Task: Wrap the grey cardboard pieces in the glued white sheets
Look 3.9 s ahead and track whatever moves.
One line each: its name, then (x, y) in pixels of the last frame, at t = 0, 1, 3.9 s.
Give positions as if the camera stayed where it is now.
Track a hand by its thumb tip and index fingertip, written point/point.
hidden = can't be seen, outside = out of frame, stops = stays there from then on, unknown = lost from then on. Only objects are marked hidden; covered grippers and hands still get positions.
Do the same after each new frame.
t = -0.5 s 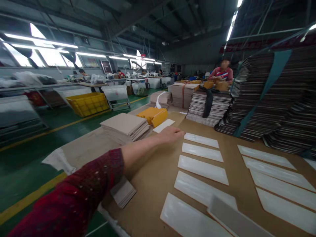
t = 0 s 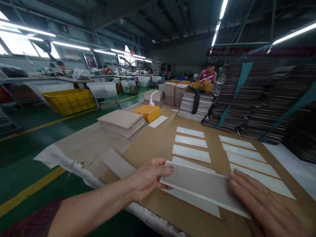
grey cardboard strip: (202, 184) (183, 172) (157, 142)
glued white sheet: (202, 188) (183, 174) (157, 143)
grey cardboard strip: (118, 163) (118, 163) (146, 180)
left hand: (177, 168)/(176, 167) (157, 167)/(153, 160) (143, 197)/(150, 174)

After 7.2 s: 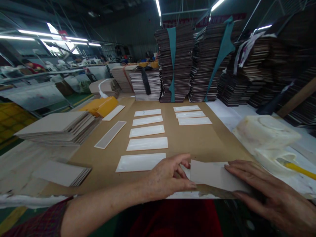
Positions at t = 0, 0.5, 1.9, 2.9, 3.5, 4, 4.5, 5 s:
grey cardboard strip: (217, 176) (213, 178) (204, 172) (204, 172) (208, 172) stops
left hand: (194, 190)/(192, 159) (193, 177)/(191, 166) (186, 182)/(184, 163) (185, 178)/(188, 173) (184, 176)/(187, 170) (184, 176)/(187, 170) (184, 177)/(187, 172) (195, 190)/(195, 176)
right hand: (237, 190)/(226, 168) (229, 194)/(219, 168) (213, 181)/(203, 166) (213, 181)/(203, 165) (231, 182)/(222, 166) (231, 178)/(222, 166) (231, 179)/(221, 166) (234, 191)/(228, 171)

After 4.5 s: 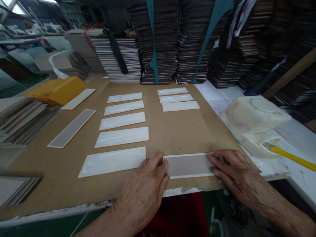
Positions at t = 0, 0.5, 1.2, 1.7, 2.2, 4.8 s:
grey cardboard strip: (191, 165) (193, 165) (192, 166) (190, 185) (98, 126) (69, 128)
glued white sheet: (191, 166) (191, 166) (191, 166) (189, 191) (100, 127) (69, 129)
grey cardboard strip: (10, 189) (10, 189) (10, 189) (10, 189) (10, 189) (18, 189)
left hand: (165, 175)/(169, 167) (177, 189)/(178, 171) (177, 194)/(177, 173) (173, 196)/(170, 180) (70, 130)/(80, 123) outside/(0, 187)
right hand: (217, 170)/(207, 157) (218, 183)/(213, 162) (215, 183)/(211, 160) unknown

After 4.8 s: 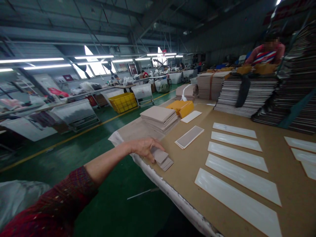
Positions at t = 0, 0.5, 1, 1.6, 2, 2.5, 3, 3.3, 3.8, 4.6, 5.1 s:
grey cardboard strip: (158, 154) (218, 190) outside outside outside hidden outside outside outside outside outside
glued white sheet: (310, 170) (310, 170) (310, 170) outside outside outside stops
left hand: (159, 161)/(167, 153) (247, 228)/(277, 205) outside outside/(315, 173) outside outside outside outside outside outside outside

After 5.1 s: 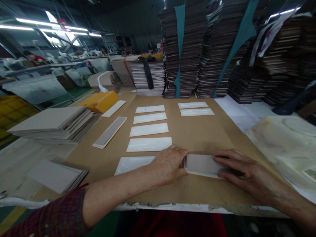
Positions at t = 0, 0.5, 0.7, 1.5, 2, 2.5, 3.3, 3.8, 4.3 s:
left hand: (187, 173)/(187, 157) (186, 170)/(188, 159) (186, 170)/(187, 159) (186, 170)/(184, 167) (185, 168)/(185, 168) (186, 168)/(185, 167) (185, 168)/(186, 167) (186, 167)/(187, 168) (202, 189)/(200, 167)
right hand: (220, 170)/(211, 161) (218, 170)/(209, 162) (218, 171)/(209, 163) (219, 171)/(209, 164) (236, 176)/(228, 163) (236, 176)/(228, 164) (236, 175)/(226, 165) (238, 175)/(226, 165) (230, 193)/(226, 171)

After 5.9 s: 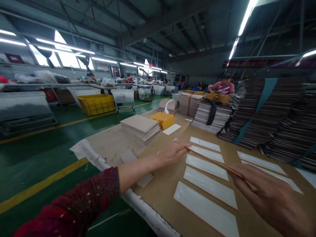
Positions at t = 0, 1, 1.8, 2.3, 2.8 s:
grey cardboard strip: (215, 163) (169, 149) (170, 150) (171, 149) (167, 151)
glued white sheet: (215, 164) (170, 150) (171, 151) (172, 150) (167, 152)
grey cardboard strip: (136, 167) (136, 167) (136, 167) (136, 167) (143, 176)
left hand: (188, 152)/(190, 148) (167, 167)/(164, 153) (169, 166)/(164, 154) (166, 165)/(164, 153) (134, 183)/(148, 166)

